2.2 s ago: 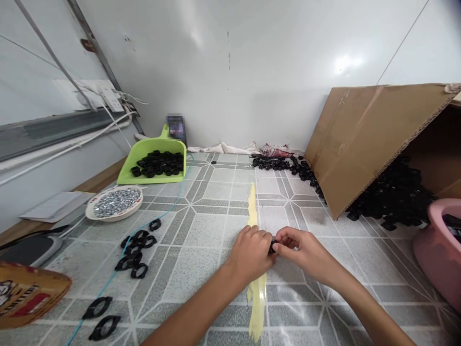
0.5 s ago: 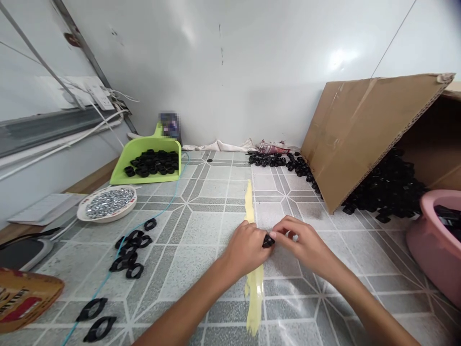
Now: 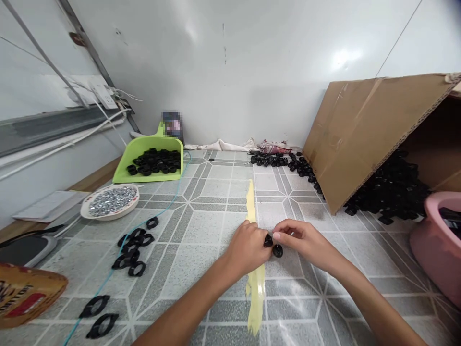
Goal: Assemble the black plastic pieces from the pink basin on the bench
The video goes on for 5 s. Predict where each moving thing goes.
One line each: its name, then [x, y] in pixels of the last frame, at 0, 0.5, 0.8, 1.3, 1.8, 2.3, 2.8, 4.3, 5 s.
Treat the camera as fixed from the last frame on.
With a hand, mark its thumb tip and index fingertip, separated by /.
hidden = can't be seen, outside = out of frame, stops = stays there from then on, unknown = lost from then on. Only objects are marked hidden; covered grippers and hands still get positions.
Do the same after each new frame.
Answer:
small black plastic insert: [277, 251] [282, 267] [287, 242] [272, 234] [269, 243] [273, 235] [269, 239] [270, 238] [270, 243]
right hand: [272, 236]/[272, 244] [289, 287]/[285, 269] [282, 239]/[279, 245] [272, 237]/[267, 231] [271, 234]/[277, 249] [271, 239]/[271, 233] [275, 239]/[265, 235] [277, 240]/[271, 232] [272, 233]/[281, 250]

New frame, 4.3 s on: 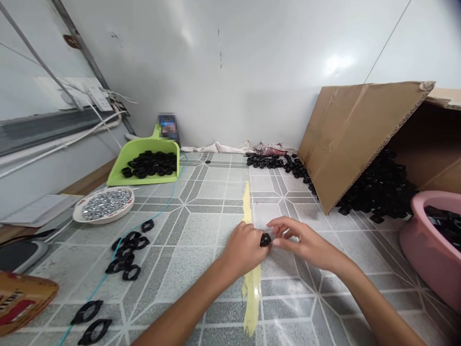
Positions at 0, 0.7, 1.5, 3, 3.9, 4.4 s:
black plastic ring frame: [265, 239] [265, 244] [263, 241] [262, 238] [271, 223] [272, 221]
small black plastic insert: [266, 238] [266, 243] [265, 240] [264, 237] [272, 223] [273, 221]
left hand: [265, 243]/[262, 253] [266, 243]/[264, 252] [265, 245]/[263, 253] [259, 243]/[264, 251] [272, 224]/[272, 234] [273, 220]/[277, 225]
right hand: [272, 240]/[267, 233] [268, 233]/[276, 250] [267, 245]/[275, 252] [259, 239]/[271, 251] [271, 227]/[273, 236] [274, 221]/[275, 234]

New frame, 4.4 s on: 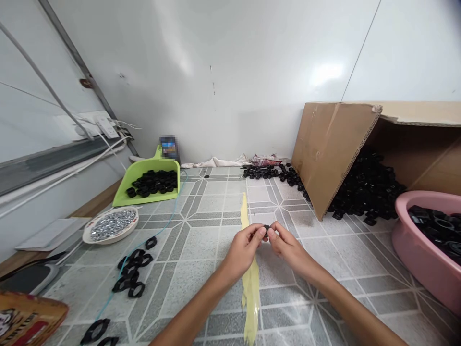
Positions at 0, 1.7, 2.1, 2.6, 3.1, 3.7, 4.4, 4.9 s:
black plastic ring frame: hidden [178, 247] [256, 240] [259, 241] [259, 241] [261, 243] [263, 240] [258, 242]
small black plastic insert: hidden hidden hidden [268, 196] [264, 239] [264, 243] [265, 240] [260, 240]
left hand: [267, 227]/[272, 232] [185, 249]/[174, 247] [261, 245]/[255, 240] [264, 246]/[263, 239] [263, 238]/[261, 245] [263, 239]/[260, 247] [262, 238]/[262, 242] [262, 236]/[262, 240]
right hand: [268, 228]/[270, 241] [281, 244]/[281, 240] [276, 182]/[281, 178] [267, 195]/[266, 192] [262, 243]/[259, 233] [262, 248]/[266, 253] [262, 245]/[258, 238] [264, 246]/[261, 238]

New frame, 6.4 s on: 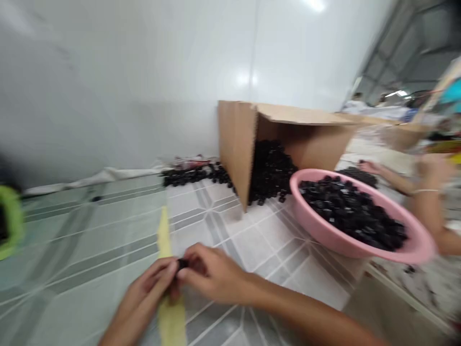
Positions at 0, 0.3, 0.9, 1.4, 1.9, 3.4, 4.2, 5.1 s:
left hand: [183, 269]/[186, 270] [180, 264]/[184, 269] [176, 263]/[181, 263] [176, 262]/[181, 265] [175, 261]/[180, 267] [189, 273]/[191, 265] [191, 279]/[191, 268] [191, 277]/[190, 266]
right hand: [181, 278]/[182, 267] [181, 270]/[185, 276] [180, 272]/[179, 263] [180, 271]/[179, 269] [181, 267]/[184, 273] [187, 261]/[195, 280] stops

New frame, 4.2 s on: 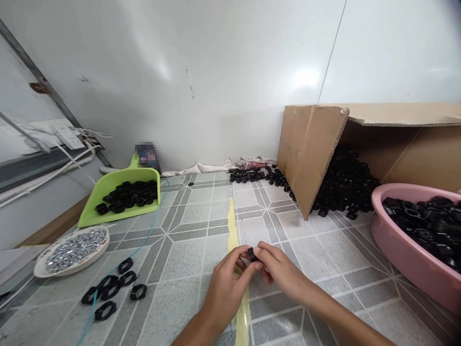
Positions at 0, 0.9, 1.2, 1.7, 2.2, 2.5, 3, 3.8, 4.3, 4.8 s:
black plastic ring frame: [138, 292] [138, 292] [138, 292] [138, 292] [138, 292] [138, 292] [138, 292] [138, 292] [138, 292] [174, 272]
left hand: [257, 262]/[255, 253] [257, 261]/[255, 252] [258, 261]/[256, 253] [258, 261]/[256, 253] [258, 261]/[256, 254] [258, 262]/[255, 255] [256, 267]/[254, 255] [250, 263]/[249, 255] [212, 326]/[213, 304] [182, 277]/[184, 266]
right hand: [254, 249]/[260, 265] [254, 248]/[261, 265] [253, 248]/[259, 265] [253, 248]/[260, 265] [253, 249]/[260, 264] [254, 247]/[260, 267] [256, 250]/[260, 269] [250, 252]/[251, 256] unknown

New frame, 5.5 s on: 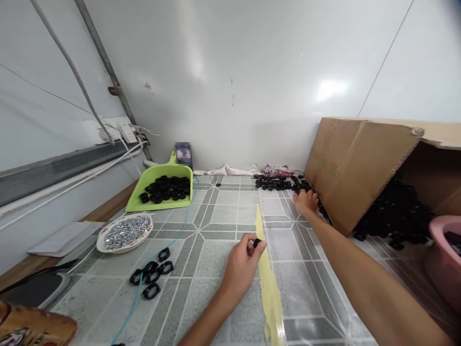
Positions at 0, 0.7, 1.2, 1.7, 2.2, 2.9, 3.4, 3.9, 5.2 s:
black plastic ring frame: [256, 243] [274, 258] [271, 251] [281, 258] [281, 264] [283, 267] [282, 264] [283, 265] hidden
small black plastic insert: hidden [280, 253] [285, 260] [285, 257] [285, 264] [285, 266] [284, 263] [284, 264] hidden
left hand: [264, 242]/[261, 245] [276, 265]/[277, 255] [276, 253]/[270, 251] [285, 262]/[284, 253] [287, 265]/[283, 263] [289, 264]/[282, 261] [287, 262]/[282, 260] [291, 265]/[290, 260] [188, 246]/[189, 246]
right hand: [294, 191]/[297, 187] [284, 260]/[280, 250] [283, 265]/[285, 257] [286, 265]/[281, 256] [289, 268]/[282, 269] [290, 257]/[291, 278] [286, 265]/[288, 277] [290, 259]/[292, 283] [374, 306]/[380, 282]

